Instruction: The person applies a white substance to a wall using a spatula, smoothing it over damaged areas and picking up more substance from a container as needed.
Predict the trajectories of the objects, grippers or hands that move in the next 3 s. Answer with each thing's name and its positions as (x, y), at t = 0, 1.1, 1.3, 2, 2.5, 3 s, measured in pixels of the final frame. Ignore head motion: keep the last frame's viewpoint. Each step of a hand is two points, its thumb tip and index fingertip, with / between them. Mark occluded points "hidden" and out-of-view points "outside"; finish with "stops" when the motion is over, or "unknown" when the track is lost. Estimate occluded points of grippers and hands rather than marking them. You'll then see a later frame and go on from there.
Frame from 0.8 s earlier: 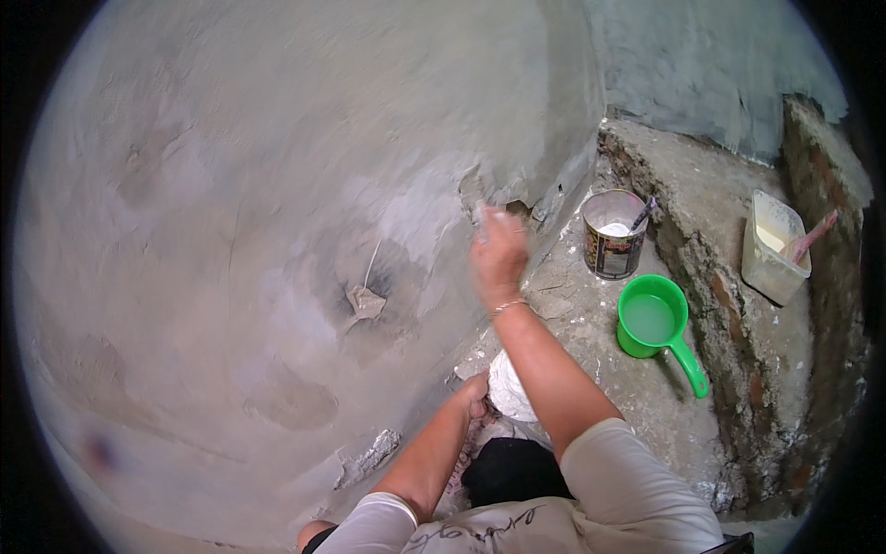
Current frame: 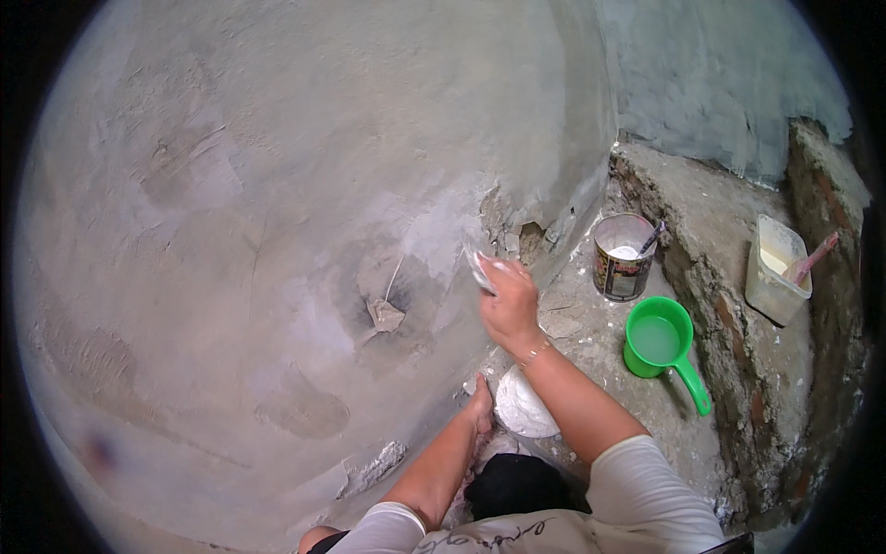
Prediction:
plaster-covered spatula: (479, 270) (535, 252) (483, 295) (418, 352) (456, 391) (561, 357)
left hand: (483, 371)/(499, 393) (489, 368)/(500, 391) (487, 370)/(496, 387) (483, 373)/(497, 386) (494, 369)/(517, 381) (510, 405)/(503, 412)
right hand: (494, 272)/(488, 250) (514, 271)/(514, 254) (488, 310)/(486, 284) (439, 380)/(415, 347) (485, 396)/(466, 382) (571, 360)/(569, 354)

